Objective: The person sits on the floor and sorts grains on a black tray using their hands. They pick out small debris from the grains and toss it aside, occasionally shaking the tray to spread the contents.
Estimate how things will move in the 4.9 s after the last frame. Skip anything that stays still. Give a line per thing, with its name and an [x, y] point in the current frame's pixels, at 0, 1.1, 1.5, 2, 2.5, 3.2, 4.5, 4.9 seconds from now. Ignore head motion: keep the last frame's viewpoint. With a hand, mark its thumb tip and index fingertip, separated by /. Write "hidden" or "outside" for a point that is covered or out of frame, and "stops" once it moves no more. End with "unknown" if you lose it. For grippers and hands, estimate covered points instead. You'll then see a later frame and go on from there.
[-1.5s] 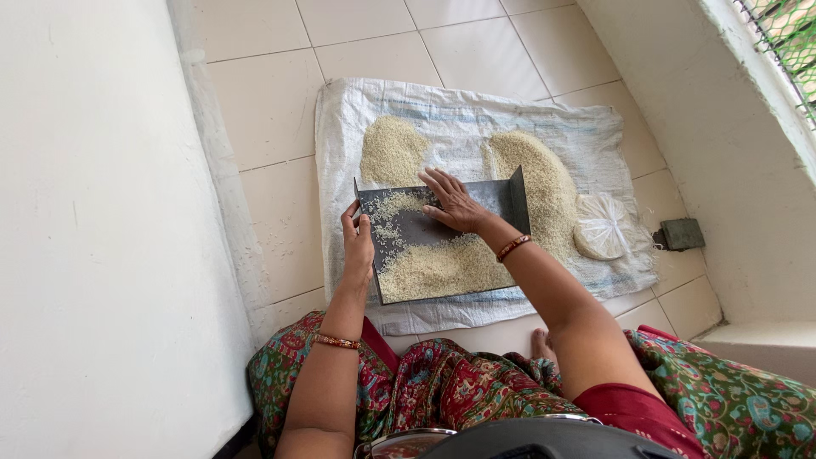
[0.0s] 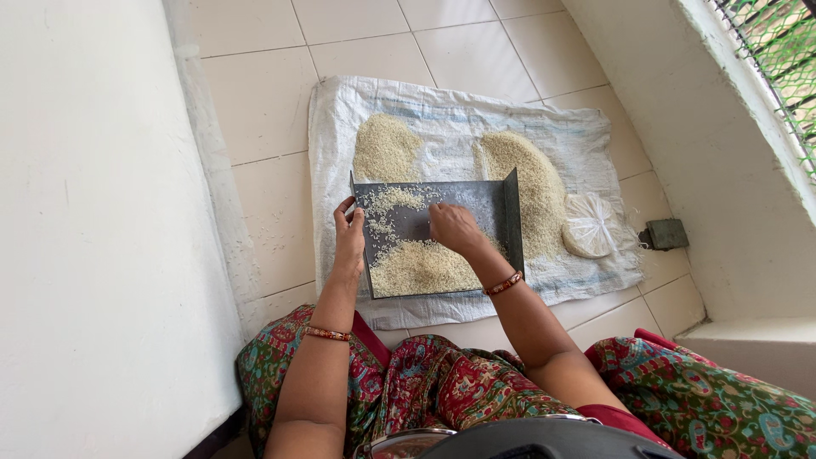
black metal tray of grains: [439, 238] [437, 236] [438, 236] [436, 234] [442, 234] [444, 238] [434, 340] [434, 340]
left hand: [359, 211]/[352, 200] [356, 208]/[350, 198] [357, 208]/[351, 199] [359, 205]/[349, 196] [362, 206]/[354, 189] [366, 209]/[355, 191] [463, 405]/[471, 384] [455, 386]/[463, 370]
right hand: [437, 218]/[438, 220] [434, 188]/[424, 182] [436, 191]/[440, 194] [417, 215]/[427, 166] [375, 223]/[381, 171] [378, 142]/[388, 155] [722, 311]/[718, 272] [535, 252]/[536, 227]

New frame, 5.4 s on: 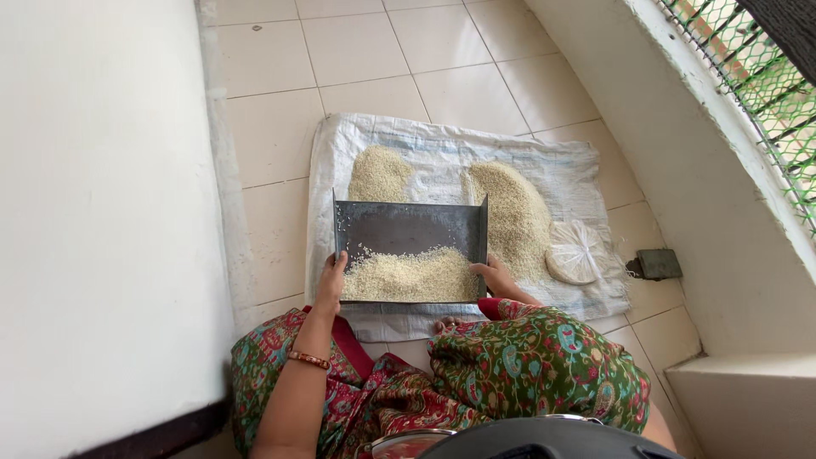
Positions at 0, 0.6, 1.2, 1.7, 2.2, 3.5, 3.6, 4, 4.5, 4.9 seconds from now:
black metal tray of grains: [411, 252] [458, 158] [448, 166] [447, 174] [419, 175] [459, 193] [450, 193] [441, 196] [403, 196] [396, 198]
left hand: [344, 253]/[339, 253] [379, 187]/[379, 191] [370, 193]/[377, 198] [363, 192]/[368, 190] [340, 186]/[347, 186] [381, 198]/[382, 199] [369, 200]/[373, 203] [364, 194]/[357, 191] [321, 192]/[322, 195] [309, 197]/[315, 199]
right hand: [470, 265]/[472, 260] [520, 166]/[513, 171] [510, 174]/[507, 179] [511, 192]/[508, 193] [489, 202]/[485, 191] [517, 196]/[518, 196] [512, 195]/[515, 198] [501, 201]/[501, 204] [474, 206]/[472, 202] [472, 207]/[469, 199]

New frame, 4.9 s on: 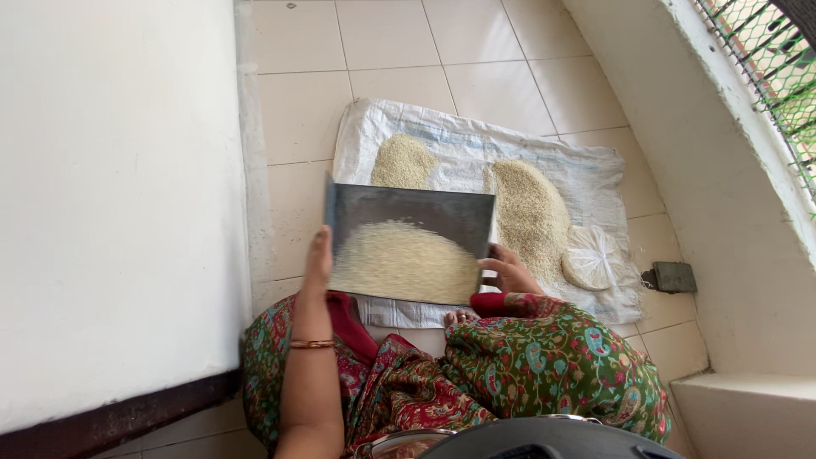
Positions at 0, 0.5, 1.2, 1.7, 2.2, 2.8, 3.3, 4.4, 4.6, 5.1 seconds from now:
black metal tray of grains: [409, 245] [429, 247] [437, 247] [433, 249] [424, 235] [417, 238] [418, 247] stops
left hand: [324, 227]/[330, 227] [355, 230]/[360, 234] [378, 236]/[362, 234] [376, 244]/[362, 236] [363, 236]/[355, 230] [375, 259]/[347, 244] [397, 323]/[387, 305] [441, 397]/[436, 386] [434, 357]/[431, 346] [372, 255]/[352, 245]
right hand: [485, 263]/[484, 252] [494, 262]/[497, 252] [503, 260]/[503, 252] [497, 262]/[497, 261] [516, 280]/[509, 269] [641, 352]/[631, 339] [590, 353]/[580, 342] [418, 371]/[415, 364] [440, 320]/[436, 308] [463, 283]/[463, 281]

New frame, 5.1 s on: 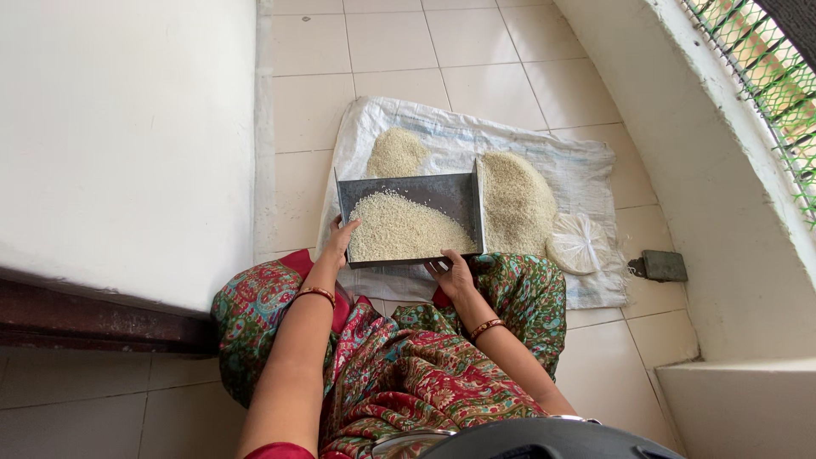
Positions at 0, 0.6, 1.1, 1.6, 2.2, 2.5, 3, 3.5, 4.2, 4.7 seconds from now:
black metal tray of grains: [409, 219] [401, 236] [406, 234] [414, 234] stops
left hand: [359, 219]/[343, 214] [339, 210]/[330, 221] [343, 204]/[336, 214] [332, 187]/[337, 199] [329, 184]/[340, 191] stops
right hand: [444, 249]/[445, 249] [429, 268]/[426, 275] [434, 270]/[431, 274] [390, 224]/[387, 223] [353, 211]/[345, 206] [349, 228]/[348, 231] [380, 185]/[368, 184] [360, 233]/[360, 237] [386, 177]/[378, 173] [385, 195]/[375, 192]

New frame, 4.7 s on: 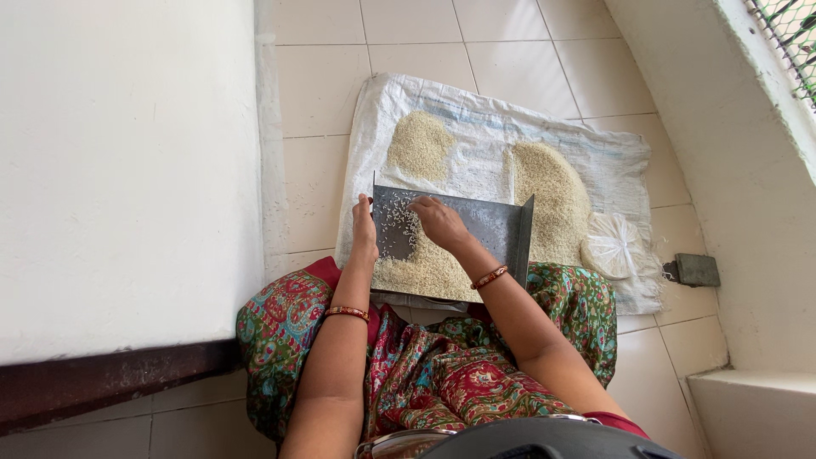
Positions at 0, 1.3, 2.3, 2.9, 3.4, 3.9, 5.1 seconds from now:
right hand: [422, 211]/[410, 206] [510, 221]/[513, 208] [500, 222]/[501, 229] [499, 216]/[511, 222] [506, 213]/[522, 214] [506, 223]/[519, 227] [432, 228]/[427, 233]

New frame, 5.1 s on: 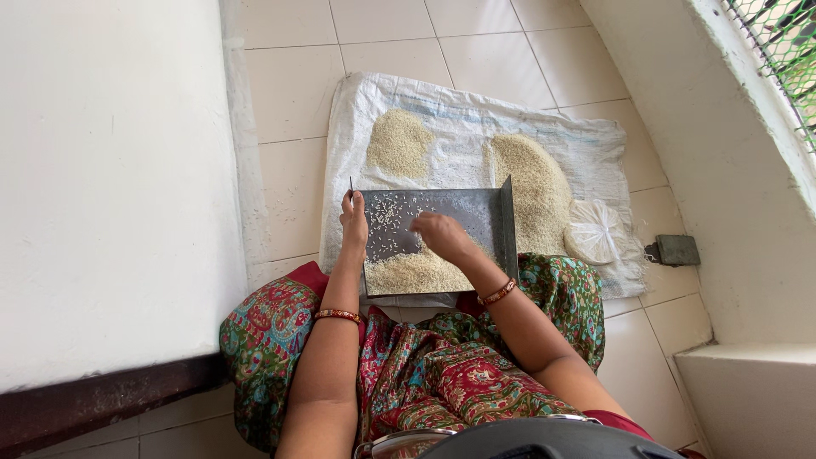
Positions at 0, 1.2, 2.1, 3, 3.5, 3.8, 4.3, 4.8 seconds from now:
right hand: [419, 226]/[413, 232] [430, 196]/[432, 197] [413, 202]/[417, 205] [404, 195]/[401, 191] [420, 235]/[414, 231] [422, 234]/[418, 237] [457, 208]/[447, 201] [456, 214]/[449, 211]

